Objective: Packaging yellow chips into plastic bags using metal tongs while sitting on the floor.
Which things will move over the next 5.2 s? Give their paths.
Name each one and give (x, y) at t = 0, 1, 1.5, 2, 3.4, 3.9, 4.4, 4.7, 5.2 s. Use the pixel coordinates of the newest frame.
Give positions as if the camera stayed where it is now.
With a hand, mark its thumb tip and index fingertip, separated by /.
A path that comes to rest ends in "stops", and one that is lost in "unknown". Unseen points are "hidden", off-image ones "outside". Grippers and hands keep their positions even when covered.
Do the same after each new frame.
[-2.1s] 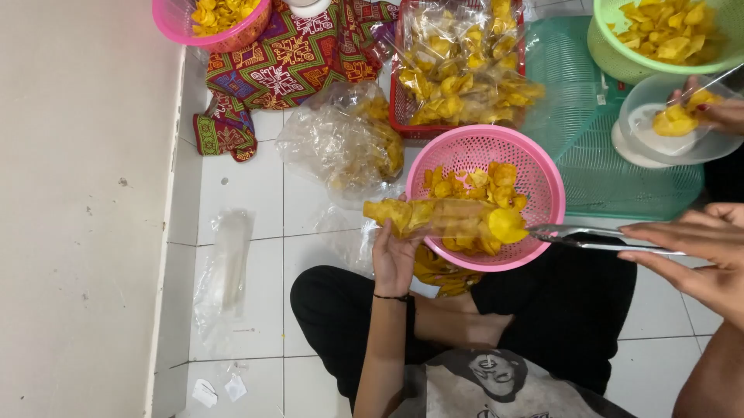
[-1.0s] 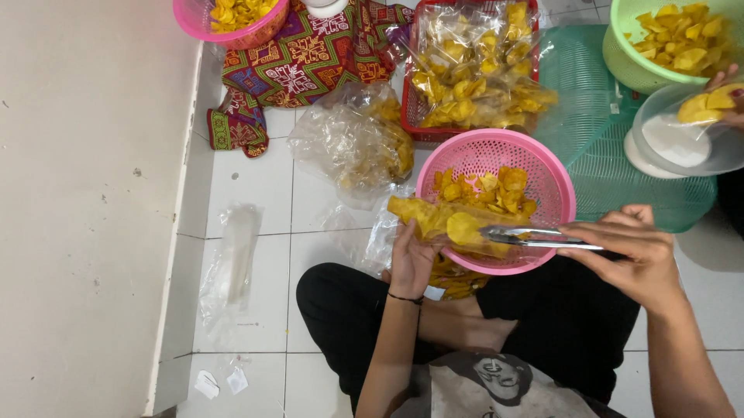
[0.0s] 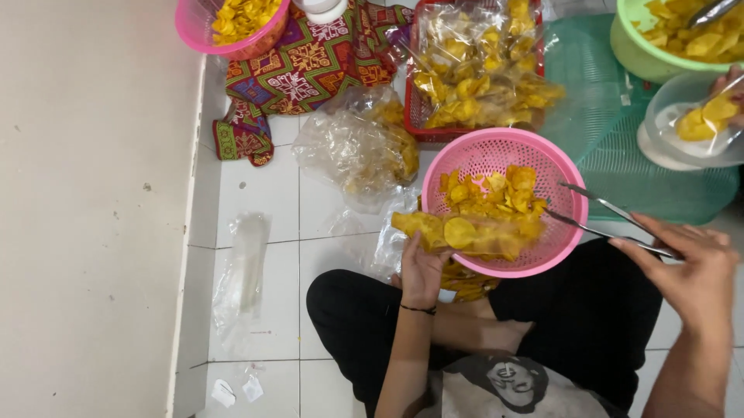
metal tongs: (610, 224) (551, 234) (546, 214) (536, 188) (536, 214) (530, 214) (565, 216) (591, 239) (544, 245)
right hand: (618, 249)/(638, 213) (555, 245)/(554, 231) (552, 229)/(565, 215) (533, 203)/(535, 188) (545, 228)/(547, 213) (545, 232)/(543, 214) (571, 235)/(584, 215) (606, 265)/(615, 236) (566, 269)/(565, 241)

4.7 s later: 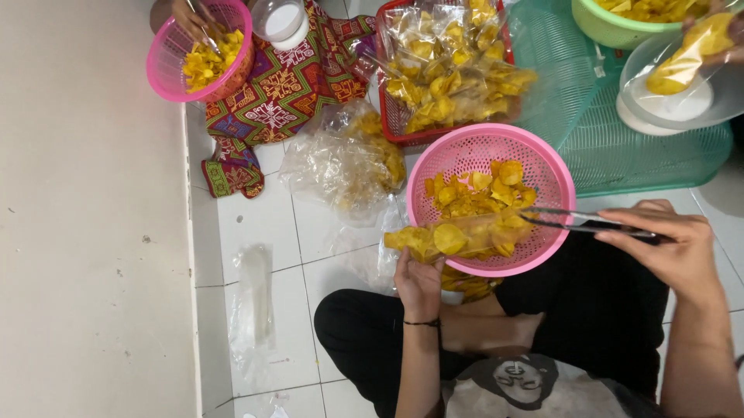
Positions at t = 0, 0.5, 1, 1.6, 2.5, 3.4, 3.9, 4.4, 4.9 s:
metal tongs: (581, 222) (533, 235) (548, 223) (526, 214) (506, 211) stops
clear plastic bag filled with chips: (446, 238) (447, 239) (447, 237) (447, 237) (444, 280) (609, 132) (572, 44) (508, 68) (493, 68)
stack of empty clear plastic bags: (389, 244) (389, 244) (389, 244) (389, 244) (389, 244) (364, 232) (364, 227) (357, 227) (356, 234)
left hand: (407, 249)/(418, 231) (407, 248)/(420, 230) (407, 247)/(420, 229) (407, 245)/(423, 228) (369, 256)/(367, 247) (403, 266)/(373, 247) (398, 268)/(374, 247) (394, 265)/(371, 246) (377, 259)/(375, 264)
right hand: (601, 246)/(605, 215) (560, 256)/(553, 228) (571, 251)/(572, 216) (521, 233)/(534, 186) (475, 286)/(460, 275) (642, 142)/(643, 130) (605, 63)/(593, 56) (518, 77)/(527, 75) (494, 91)/(501, 81)

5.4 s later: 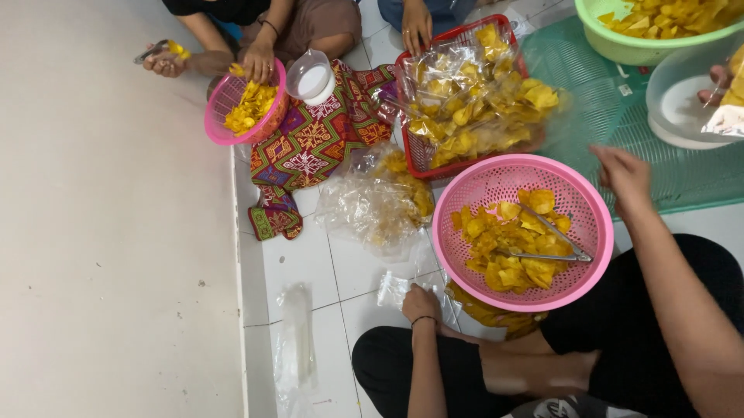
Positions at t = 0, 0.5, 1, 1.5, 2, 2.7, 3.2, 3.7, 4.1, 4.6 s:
clear plastic bag: (398, 290) (401, 282) (399, 285) (413, 327) (457, 373) (441, 349) (437, 391) (401, 379) stops
stack of empty clear plastic bags: (416, 279) (415, 266) (414, 268) (427, 275) (408, 312) (420, 277) (422, 284) (422, 278) (425, 269) (418, 266)
left hand: (430, 289)/(419, 292) (447, 310)/(442, 297) (445, 301)/(431, 305) (399, 324)/(402, 327) (453, 368)/(454, 374) (445, 382)/(443, 391) (422, 404)/(419, 417) (391, 386)/(387, 412) (395, 384)/(394, 402) (393, 382)/(391, 403)
right hand: (598, 151)/(592, 150) (499, 354)/(495, 355) (443, 324)/(423, 312) (444, 330)/(430, 315) (497, 373)/(451, 351) (415, 306)/(409, 313) (415, 295)/(432, 307) (433, 303)/(442, 311) (435, 275)/(432, 268) (424, 294)/(418, 287)

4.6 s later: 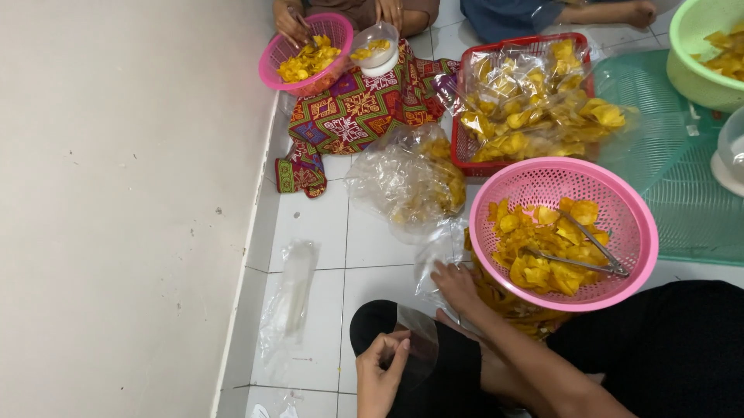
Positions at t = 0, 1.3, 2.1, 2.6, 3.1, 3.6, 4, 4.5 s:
clear plastic bag: (416, 339) (460, 372) (458, 357) (458, 354) (455, 354) (440, 347) (440, 331) (446, 348)
stack of empty clear plastic bags: (439, 255) (464, 261) stops
left hand: (407, 344)/(402, 363) (455, 375)/(443, 383) (406, 337)/(405, 336) (387, 328)/(392, 326) (385, 329)/(394, 328) (475, 345)/(449, 302) (457, 336)/(450, 301) (446, 350)/(455, 301)
right hand: (440, 282)/(436, 275) (498, 322)/(442, 305) (509, 349)/(508, 349) (518, 362)/(519, 358) (527, 364)/(519, 361) (520, 370)/(516, 357) (508, 377)/(506, 345) (501, 379)/(494, 348)

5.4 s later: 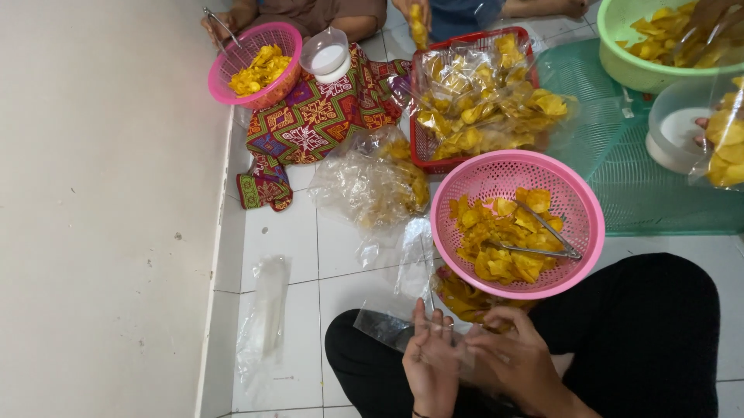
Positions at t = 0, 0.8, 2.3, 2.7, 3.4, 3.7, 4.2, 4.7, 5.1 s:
clear plastic bag: (413, 337) (405, 333) (430, 324) (472, 311) (488, 308) (488, 300) (478, 312) (486, 302) (476, 297)
left hand: (426, 333)/(421, 299) (430, 330)/(426, 294) (379, 308)/(378, 270) (414, 274)/(409, 242) (431, 290)/(444, 252) (440, 280)/(435, 256) (429, 283)/(423, 253) (440, 283)/(432, 253) (417, 277)/(411, 256)
right hand: (476, 353)/(469, 344) (474, 368)/(447, 347) (468, 370)/(450, 343) (505, 344)/(484, 321) (532, 352)/(499, 323) (534, 359)/(503, 327) (535, 361)/(500, 326) (516, 363)/(496, 309) (559, 278)/(573, 237)

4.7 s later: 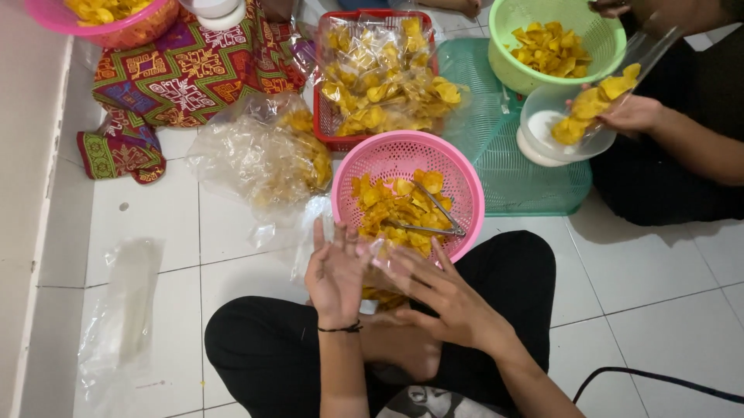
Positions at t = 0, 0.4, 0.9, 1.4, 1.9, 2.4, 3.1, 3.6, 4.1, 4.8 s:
metal tongs: (432, 217) (432, 217) (422, 211) (411, 208) (399, 207) (419, 218) (429, 262) (380, 275) (343, 277) (400, 222)
clear plastic bag: (372, 265) (361, 262) (350, 269) (348, 270) (345, 271) (347, 270) (347, 265) (357, 260) (361, 258) (344, 261)
small yellow chip: hidden hidden hidden hidden hidden hidden (405, 250) (356, 259) (335, 256) (311, 260)
left hand: (327, 248)/(320, 217) (303, 242)/(297, 221) (287, 249)/(284, 229) (287, 249)/(285, 228) (284, 248)/(282, 227) (286, 249)/(286, 229) (285, 252)/(281, 237) (303, 244)/(299, 227) (330, 242)/(317, 224) (282, 248)/(294, 237)
right hand: (396, 319)/(382, 269) (431, 244)/(445, 208) (444, 230)/(446, 199) (432, 230)/(438, 199) (406, 226)/(420, 192) (445, 228)/(448, 219) (485, 272)/(480, 247) (438, 269)/(436, 254) (410, 273)/(405, 254) (430, 223)/(423, 216)

